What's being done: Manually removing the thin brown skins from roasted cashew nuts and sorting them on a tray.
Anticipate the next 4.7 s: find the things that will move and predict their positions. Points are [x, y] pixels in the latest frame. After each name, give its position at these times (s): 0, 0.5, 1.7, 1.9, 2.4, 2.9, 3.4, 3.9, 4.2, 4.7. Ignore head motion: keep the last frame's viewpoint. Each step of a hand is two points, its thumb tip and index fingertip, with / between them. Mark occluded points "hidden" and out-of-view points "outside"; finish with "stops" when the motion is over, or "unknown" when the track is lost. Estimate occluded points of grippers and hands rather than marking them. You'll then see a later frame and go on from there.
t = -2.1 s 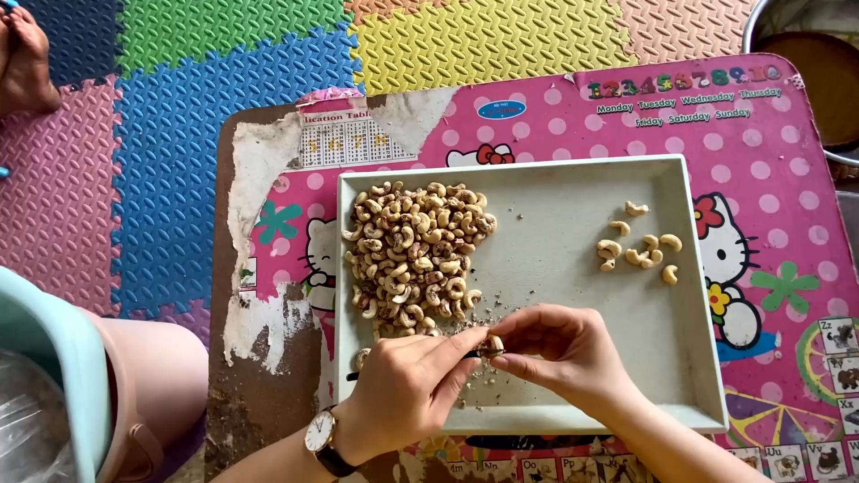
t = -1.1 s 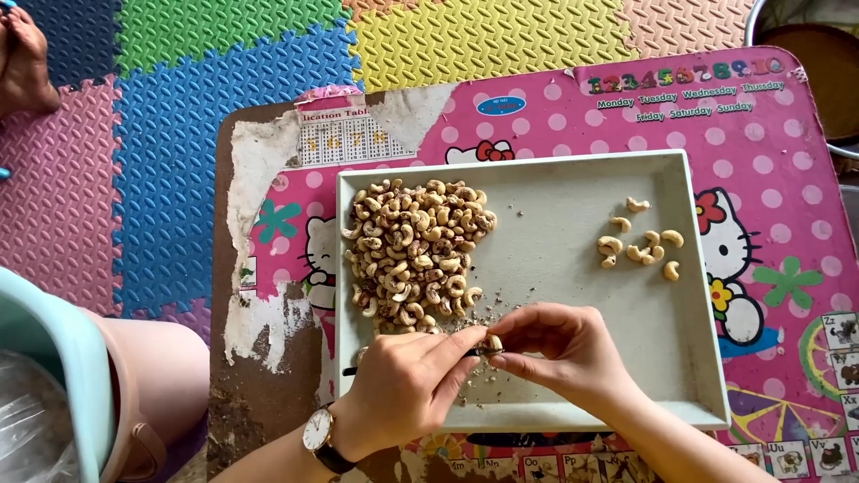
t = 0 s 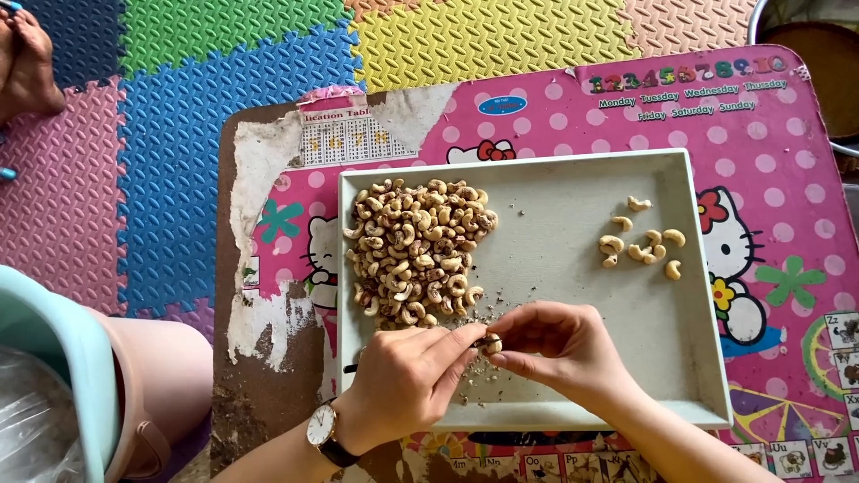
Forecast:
small black peeling knife: [476, 343] [474, 337] [473, 348] [464, 340] [484, 346] [480, 347] [453, 344] [468, 349] [484, 384] [483, 381]
cashew nut: [493, 343] [504, 332] [495, 339] [501, 336] [505, 329] [503, 333] [502, 336] [644, 247] [651, 267] [667, 314]
left hand: [468, 348]/[481, 322] [468, 348]/[489, 313] [465, 352]/[485, 312] [467, 346]/[480, 308] [474, 358]/[497, 318] [468, 359]/[495, 320] [462, 352]/[498, 318] [467, 350]/[465, 337] [491, 389]/[489, 363] [490, 394]/[484, 366]
right hand: [499, 366]/[493, 332] [517, 331]/[506, 318] [507, 353]/[499, 320] [515, 340]/[501, 330] [521, 334]/[514, 321] [515, 343]/[500, 324] [511, 347]/[500, 329] [648, 257]/[643, 234] [581, 269]/[567, 250] [480, 292]/[476, 273]

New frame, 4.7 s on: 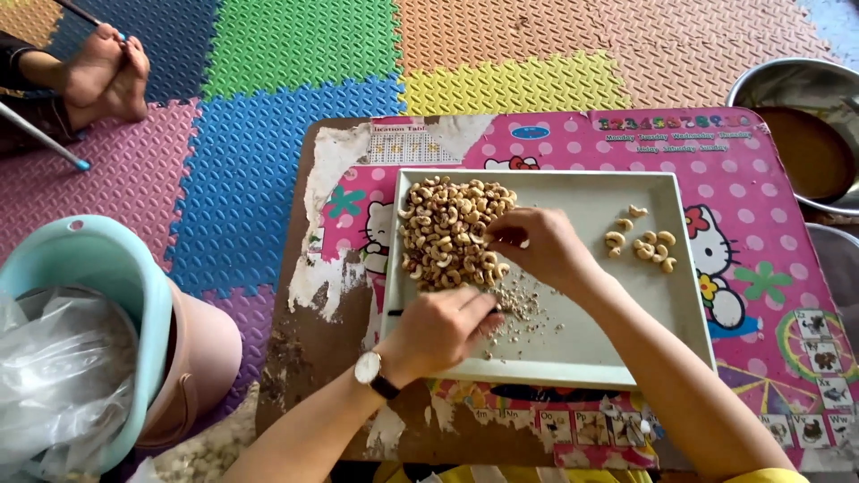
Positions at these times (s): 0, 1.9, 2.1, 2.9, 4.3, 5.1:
small black peeling knife: [491, 310] [273, 317] [263, 285] [490, 296] [465, 306] [519, 300]
cashew nut: [494, 239] hidden hidden [508, 295] [515, 298] [580, 297]
left hand: [497, 316]/[493, 302] [286, 312]/[271, 340] [297, 275]/[264, 282] [486, 308]/[505, 269] [481, 310]/[504, 284] [526, 302]/[556, 281]

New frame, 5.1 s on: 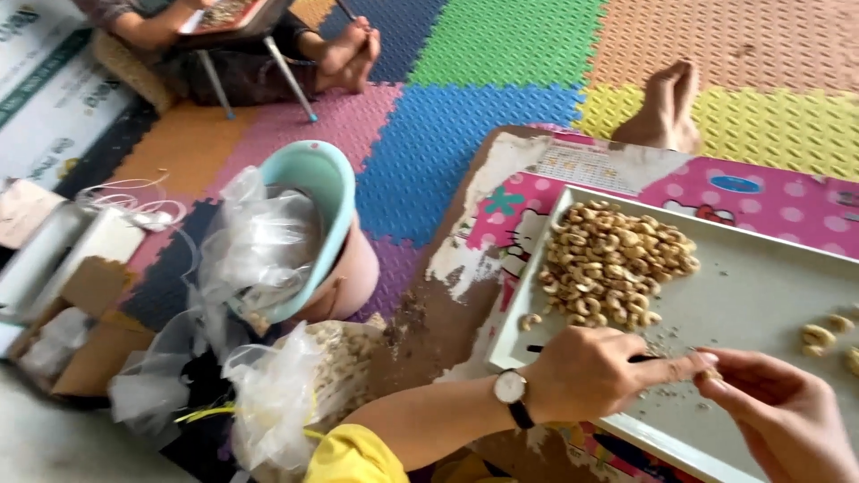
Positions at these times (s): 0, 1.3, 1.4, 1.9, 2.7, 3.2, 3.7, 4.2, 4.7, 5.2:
small black peeling knife: [642, 358] [579, 343] [581, 344] [598, 356] [585, 349] [608, 342] [602, 344] [602, 341] [600, 342] [615, 339]
cashew nut: [703, 374] [631, 355] [632, 356] [630, 353] [627, 350] [623, 344] stops
left hand: [648, 363]/[703, 353] [586, 354]/[638, 336] [591, 353]/[638, 335] [591, 353]/[631, 334] [580, 346]/[629, 327] [591, 347]/[626, 320] [580, 347]/[626, 324] [581, 346]/[625, 324] [580, 345]/[626, 324] [601, 344]/[633, 328]
right hand: [711, 388]/[708, 359] [636, 371]/[629, 337] [637, 369]/[626, 339] [637, 369]/[627, 339] [636, 367]/[625, 341] [639, 356]/[628, 343] [637, 358]/[629, 345] [636, 356]/[626, 344] stops

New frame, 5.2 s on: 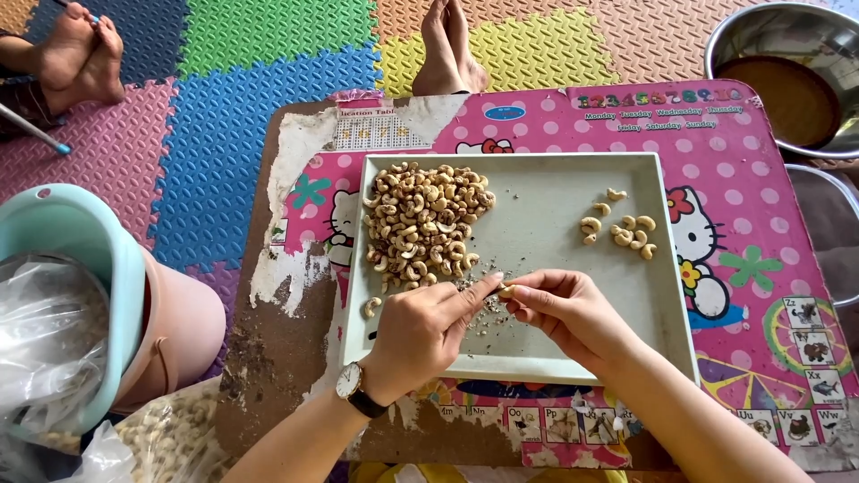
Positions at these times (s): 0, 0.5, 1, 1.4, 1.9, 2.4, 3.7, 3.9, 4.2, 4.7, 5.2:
small black peeling knife: [489, 291] [483, 295] [481, 297] [490, 295] [445, 314] [451, 323] [469, 325] [468, 325] [456, 322] [493, 310] [499, 312]
left hand: [478, 300]/[502, 276] [481, 297]/[505, 276] [480, 298]/[504, 278] [481, 301]/[504, 281] [483, 306]/[507, 289] [485, 308]/[511, 290] [476, 328]/[510, 305] [475, 323]/[511, 300] [478, 317]/[506, 293] [484, 320]/[499, 297] [475, 318]/[508, 286]

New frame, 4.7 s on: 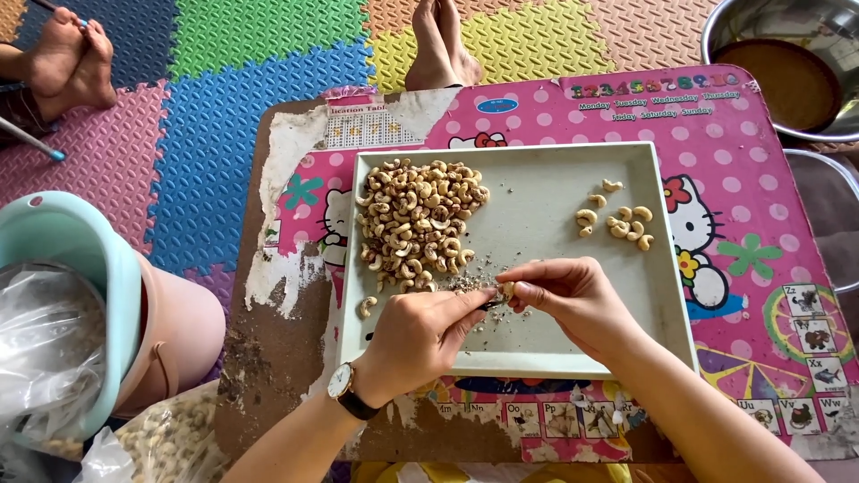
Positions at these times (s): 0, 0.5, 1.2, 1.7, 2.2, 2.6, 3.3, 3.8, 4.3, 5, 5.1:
small black peeling knife: [487, 306] [494, 307] [491, 310] [493, 308] [362, 320] [359, 319] [450, 306] [491, 307] [490, 307] [491, 308] [358, 318]

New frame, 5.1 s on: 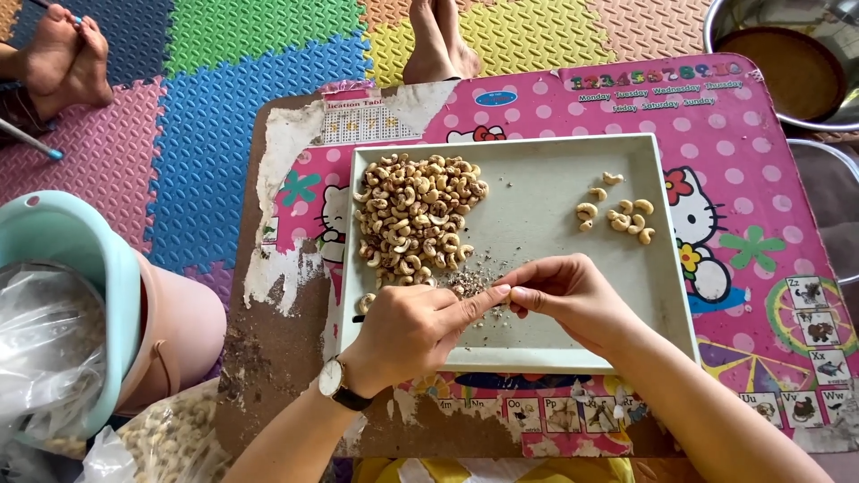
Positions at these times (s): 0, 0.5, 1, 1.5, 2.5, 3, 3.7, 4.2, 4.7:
small black peeling knife: [358, 318] [360, 314] [481, 289] [487, 294] [488, 297] [492, 296] [491, 297] stops
cashew nut: [507, 298] [508, 297] [501, 281] [501, 288] stops
left hand: [474, 312]/[505, 292] [473, 312]/[506, 291] [474, 297]/[496, 269] [477, 305]/[497, 269] [476, 302]/[501, 276] [479, 305]/[504, 279] stops
right hand: [512, 294]/[501, 284] [512, 294]/[502, 286] [521, 283]/[510, 272] [513, 297]/[500, 276] [511, 302]/[506, 283] [506, 306]/[506, 283] stops

